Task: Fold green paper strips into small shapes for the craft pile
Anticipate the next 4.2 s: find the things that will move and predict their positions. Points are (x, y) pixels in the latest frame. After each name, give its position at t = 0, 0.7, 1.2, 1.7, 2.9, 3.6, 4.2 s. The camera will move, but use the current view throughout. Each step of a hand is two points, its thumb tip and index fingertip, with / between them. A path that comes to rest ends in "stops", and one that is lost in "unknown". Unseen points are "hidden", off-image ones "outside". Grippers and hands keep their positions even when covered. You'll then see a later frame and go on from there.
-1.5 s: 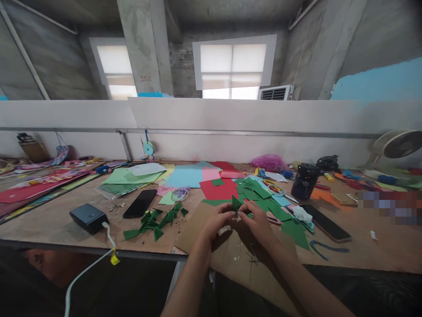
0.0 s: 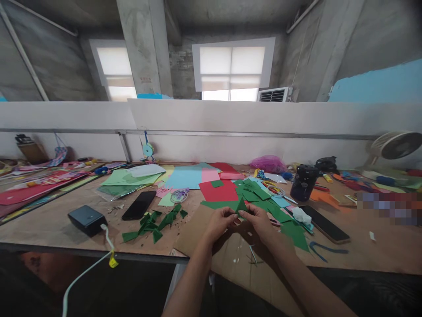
left hand: (241, 215)/(237, 218) (239, 213)/(233, 216) (238, 214)/(234, 217) (237, 212)/(232, 217) (236, 209)/(230, 214) (229, 202)/(235, 217) (238, 210)/(236, 217)

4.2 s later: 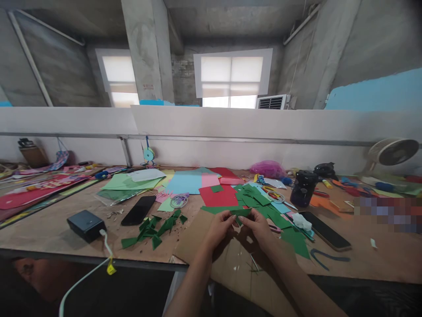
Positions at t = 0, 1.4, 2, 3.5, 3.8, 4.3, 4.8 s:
green paper piece: (239, 213) (238, 222) (239, 224) (239, 227) (239, 227) (237, 223) (237, 219)
right hand: (240, 217)/(241, 213) (240, 216)/(240, 218) (241, 216)/(241, 216) (240, 216)/(243, 221) (239, 215)/(242, 222) (238, 218)/(243, 222) (236, 220)/(244, 225)

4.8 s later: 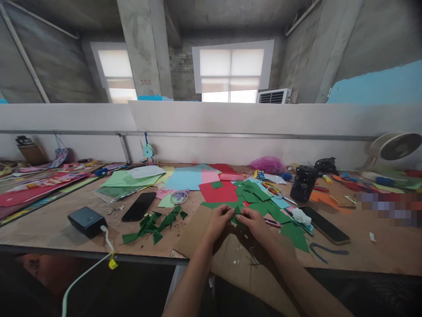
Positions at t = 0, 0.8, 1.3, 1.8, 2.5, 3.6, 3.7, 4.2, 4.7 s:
left hand: (237, 209)/(233, 215) (228, 204)/(225, 211) (232, 210)/(228, 215) (235, 212)/(230, 217) (235, 211)/(231, 216) (236, 211)/(233, 218) (236, 211)/(233, 218) (236, 212)/(233, 220) (237, 214)/(235, 220)
right hand: (236, 215)/(244, 221) (239, 215)/(237, 211) (240, 223)/(234, 221) (235, 224)/(231, 224) (236, 219)/(237, 222) (237, 216)/(239, 218) stops

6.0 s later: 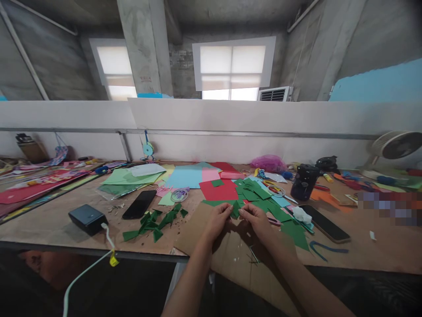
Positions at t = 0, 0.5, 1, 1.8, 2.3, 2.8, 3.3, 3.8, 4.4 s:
right hand: (240, 210)/(243, 216) (235, 213)/(241, 218) (239, 210)/(243, 217) (237, 213)/(243, 217) (238, 213)/(241, 210) (238, 217)/(236, 209) (241, 207)/(243, 212) (238, 210)/(240, 213) (239, 210)/(243, 216)

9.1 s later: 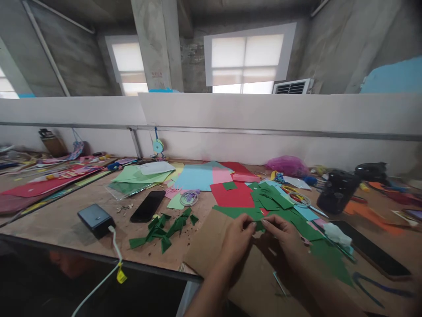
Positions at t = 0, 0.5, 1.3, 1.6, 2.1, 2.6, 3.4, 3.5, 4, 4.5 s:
green paper piece: (259, 225) (212, 219) (169, 213) (168, 213) (169, 214) (176, 216) (181, 216) stops
folded green paper shape: (165, 244) (165, 244) (165, 244) (165, 244) (171, 232) (179, 217) (182, 215) stops
left hand: (257, 225)/(257, 229) (209, 221)/(209, 221) (168, 212)/(167, 217) (166, 213)/(165, 217) (168, 213)/(167, 218) (174, 214)/(175, 218) (181, 217)/(186, 211) (182, 217)/(186, 212) (180, 216)/(183, 215) (180, 217)/(184, 216)
right hand: (264, 223)/(265, 226) (237, 224)/(236, 224) (188, 220)/(184, 221) (183, 237)/(171, 236) (180, 233)/(179, 235) (187, 213)/(182, 214) (188, 212)/(186, 214) (188, 212)/(186, 214) (187, 213)/(187, 214) (186, 211)/(190, 214)

